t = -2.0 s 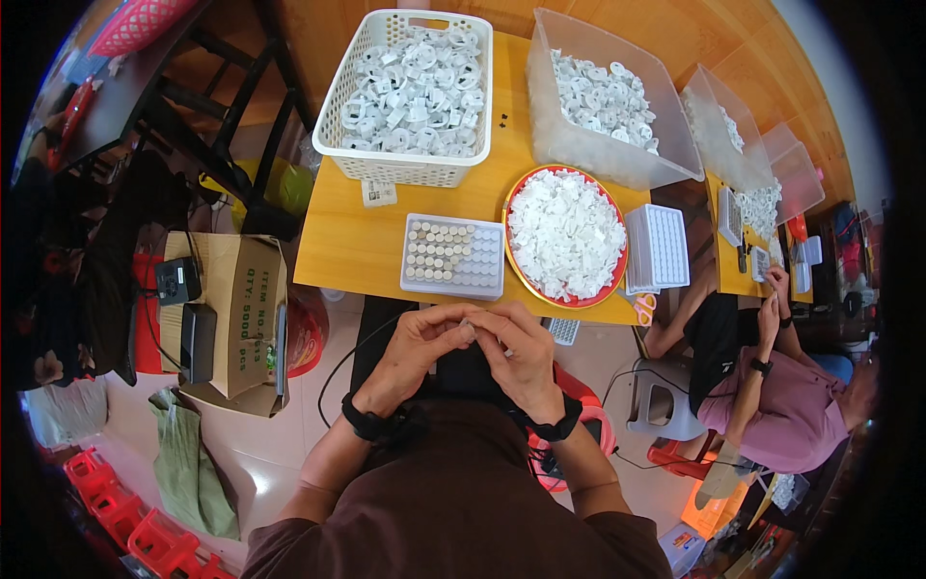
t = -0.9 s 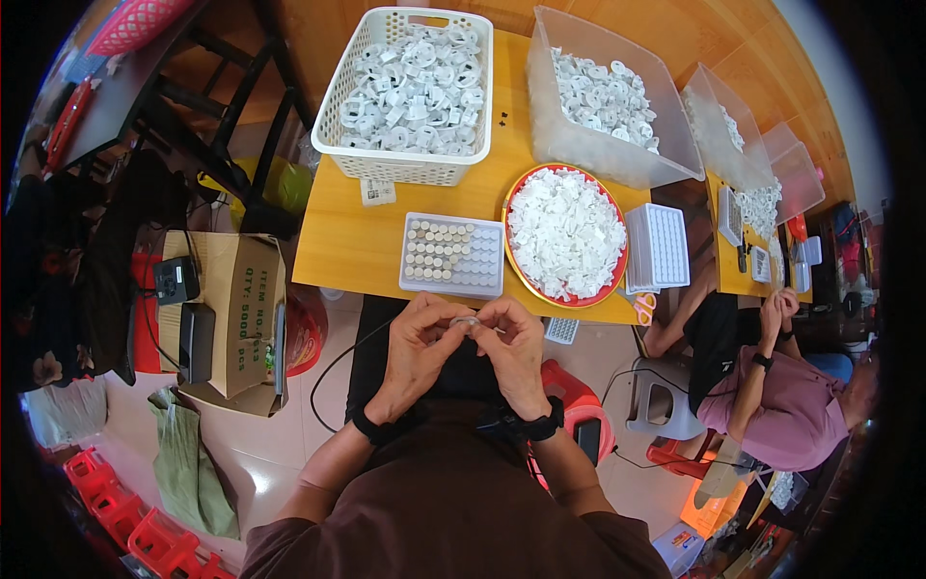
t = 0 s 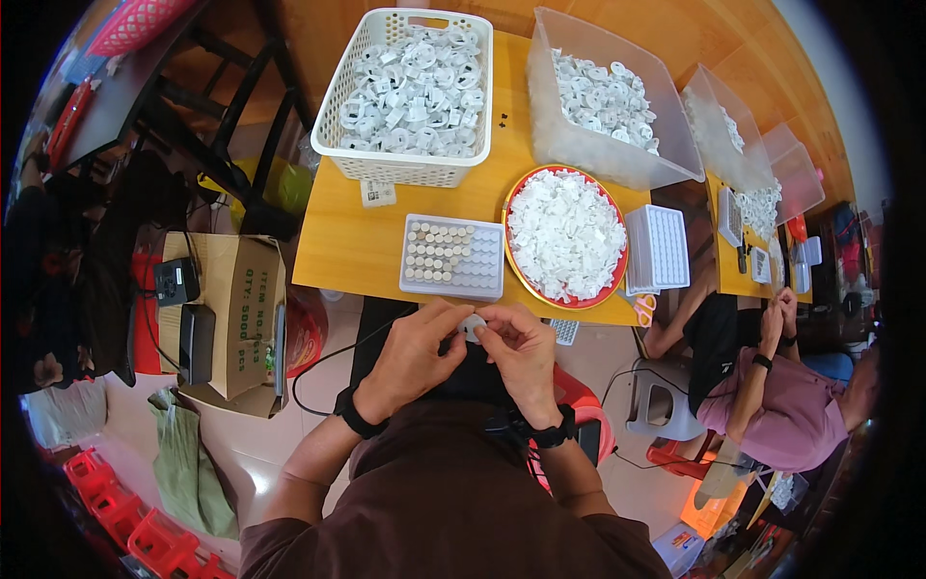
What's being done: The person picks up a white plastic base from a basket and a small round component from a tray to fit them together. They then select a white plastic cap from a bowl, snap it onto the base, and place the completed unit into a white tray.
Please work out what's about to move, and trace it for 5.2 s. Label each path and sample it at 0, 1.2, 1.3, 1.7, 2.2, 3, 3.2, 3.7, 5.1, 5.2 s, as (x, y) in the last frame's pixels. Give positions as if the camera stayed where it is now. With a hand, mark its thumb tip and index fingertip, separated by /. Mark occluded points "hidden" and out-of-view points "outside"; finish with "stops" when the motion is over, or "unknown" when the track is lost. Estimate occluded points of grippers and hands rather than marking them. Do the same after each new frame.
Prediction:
white round plastic base: (473, 327) (457, 319) (460, 316) (463, 306) hidden hidden hidden hidden hidden hidden
white round plastic base: hidden hidden hidden hidden hidden hidden (479, 120) (456, 258) (438, 331) (439, 329)
left hand: (459, 334)/(472, 307) (452, 328)/(456, 314) (453, 326)/(457, 313) (457, 311)/(460, 299) (436, 299)/(442, 284) (410, 296)/(417, 284) (413, 300)/(420, 288) (413, 265)/(426, 247) (421, 329)/(444, 314) (421, 327)/(443, 311)
right hand: (476, 331)/(478, 313) (470, 325)/(472, 315) (471, 326)/(474, 314) (474, 315)/(476, 305) (596, 131)/(593, 119) (482, 130)/(473, 115) (489, 135)/(482, 110) (473, 269)/(456, 238) (465, 308)/(462, 282) (471, 288)/(471, 268)

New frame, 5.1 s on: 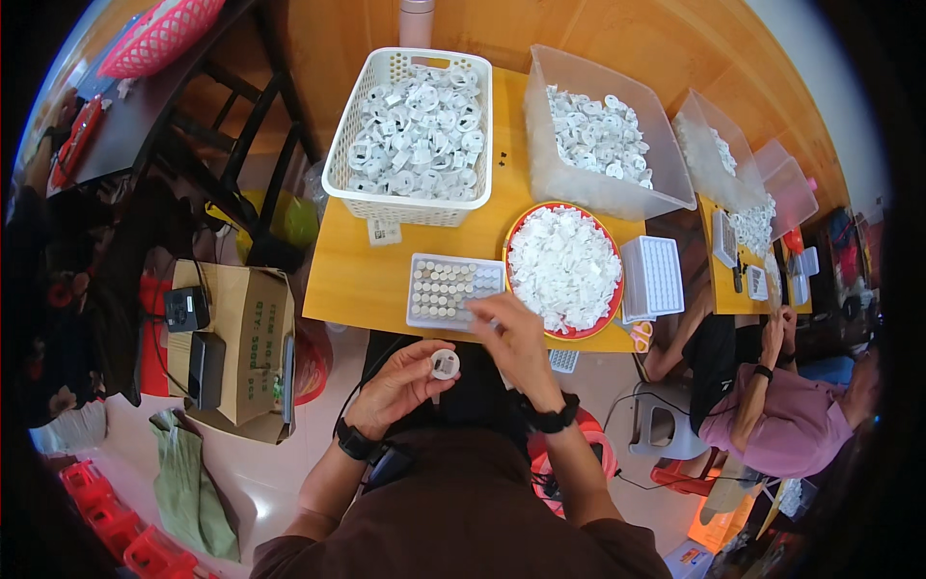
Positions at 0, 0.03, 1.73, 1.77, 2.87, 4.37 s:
white round plastic base: (444, 363) (445, 362) (442, 346) stops
small button cell battery: hidden hidden hidden hidden (482, 294) (450, 344)
left hand: (428, 362)/(449, 348) (428, 361)/(448, 345) (433, 345)/(444, 329) (433, 345)/(444, 329) (426, 342)/(439, 325) (435, 343)/(446, 328)
right hand: (469, 342)/(466, 318) (475, 323)/(475, 304) (454, 354)/(447, 343) (454, 355)/(447, 343) (486, 307)/(482, 295) (461, 349)/(457, 342)

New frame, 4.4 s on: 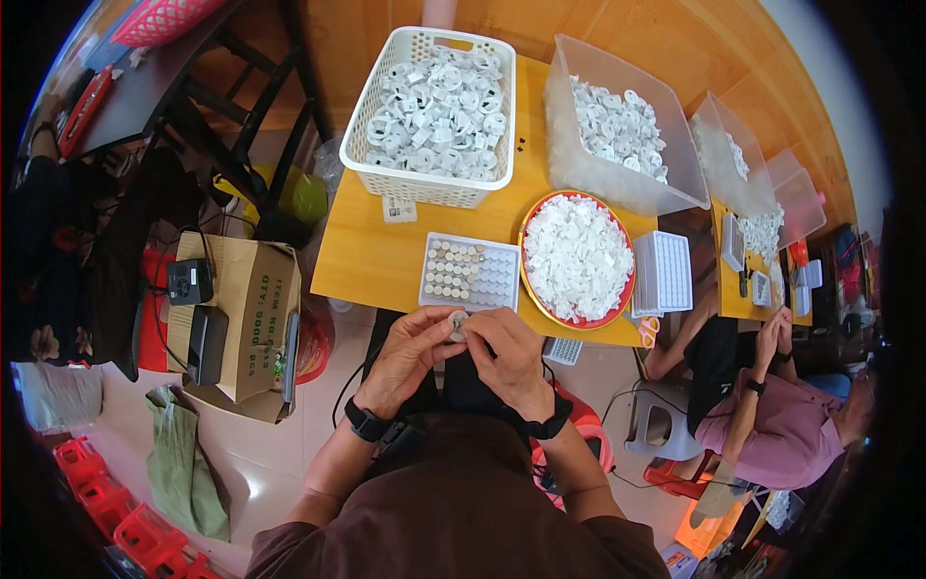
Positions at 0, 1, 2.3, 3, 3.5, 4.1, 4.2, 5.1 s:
white round plastic base: (457, 326) (460, 328) (469, 333) (476, 336) (479, 334) hidden hidden (473, 336)
small white plastic cap: hidden hidden hidden hidden hidden (578, 287) (582, 286) (491, 338)
left hand: (446, 325)/(457, 310) (454, 328)/(461, 313) (457, 326)/(472, 315) (468, 332)/(479, 322) (468, 328)/(477, 319) unknown
right hand: (472, 332)/(470, 324) (466, 333)/(467, 326) (480, 332)/(483, 314) (483, 336)/(490, 321) (574, 310)/(584, 298) (582, 285)/(580, 281) (585, 284)/(582, 280) (506, 339)/(499, 326)

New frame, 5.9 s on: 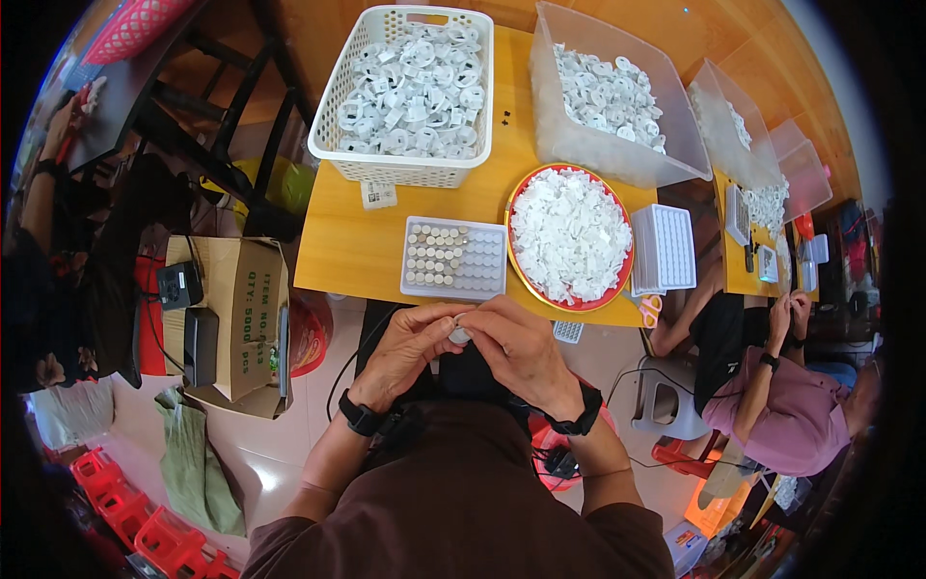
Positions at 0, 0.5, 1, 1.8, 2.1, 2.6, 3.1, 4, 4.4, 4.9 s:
left hand: (449, 320)/(466, 308) (454, 319)/(467, 306) (464, 321)/(471, 311) (461, 322)/(464, 310) (461, 321)/(461, 312) (466, 325)/(466, 313) (462, 321)/(462, 313) (458, 320)/(465, 309) (461, 318)/(463, 309) (469, 333)/(473, 308)

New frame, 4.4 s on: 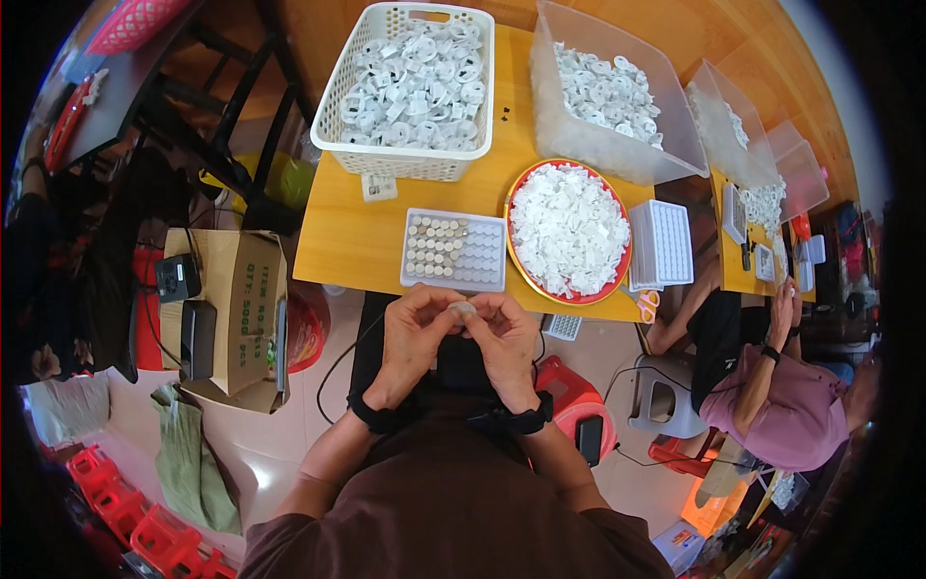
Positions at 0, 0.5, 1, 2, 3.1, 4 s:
white round plastic base: (462, 310) (475, 315) (481, 319) (483, 309) hidden hidden
left hand: (461, 310)/(463, 301) (469, 325)/(472, 300) (466, 330)/(476, 302) (472, 318)/(480, 308) (441, 303)/(446, 291) (421, 301)/(429, 289)
right hand: (466, 315)/(471, 303) (480, 321)/(481, 305) (485, 321)/(485, 303) (486, 325)/(492, 316) (562, 128)/(560, 114) (467, 136)/(465, 123)

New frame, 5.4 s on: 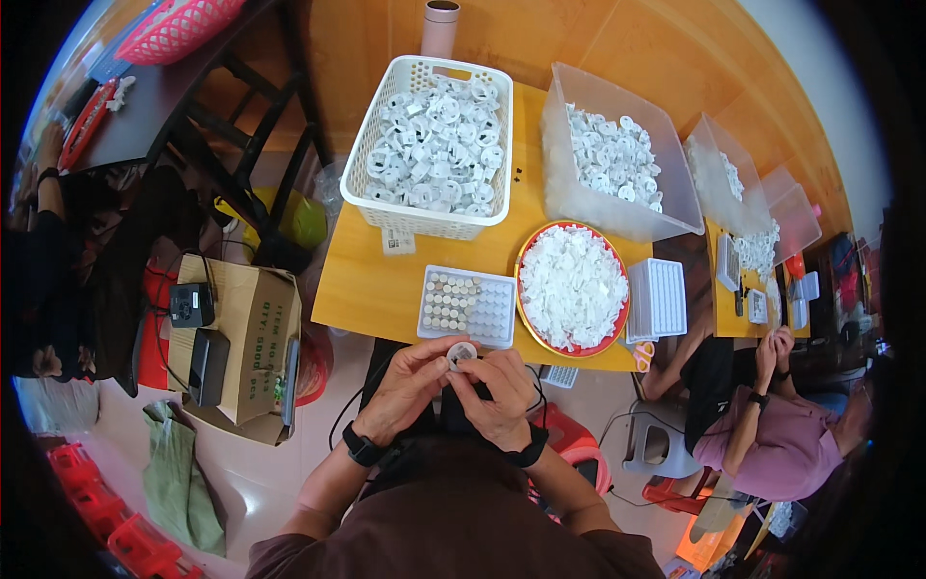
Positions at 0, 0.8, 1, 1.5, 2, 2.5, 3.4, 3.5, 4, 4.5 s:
white round plastic base: (462, 355) (432, 345) (437, 344) (450, 348) (451, 354) (440, 347) (456, 349) (460, 351) (468, 354) (474, 353)
small button cell battery: hidden (478, 294) (475, 311) (453, 347) hidden hidden hidden hidden hidden hidden
small button cell battery: hidden hidden hidden hidden hidden hidden (494, 319) (490, 341) hidden hidden
left hand: (445, 358)/(464, 341) (413, 337)/(435, 328) (416, 337)/(438, 327) (436, 345)/(450, 330) (440, 349)/(453, 335) (426, 341)/(440, 331) (436, 340)/(448, 331) (445, 342)/(457, 333) (455, 348)/(467, 337) (459, 344)/(472, 338)
right hand: (454, 372)/(465, 362) (489, 298)/(487, 290) (482, 319)/(484, 311) (465, 353)/(466, 345) (466, 355)/(466, 348) (491, 286)/(489, 278) (500, 322)/(500, 314) (496, 348)/(500, 338) (482, 362)/(483, 351) (487, 361)/(488, 351)

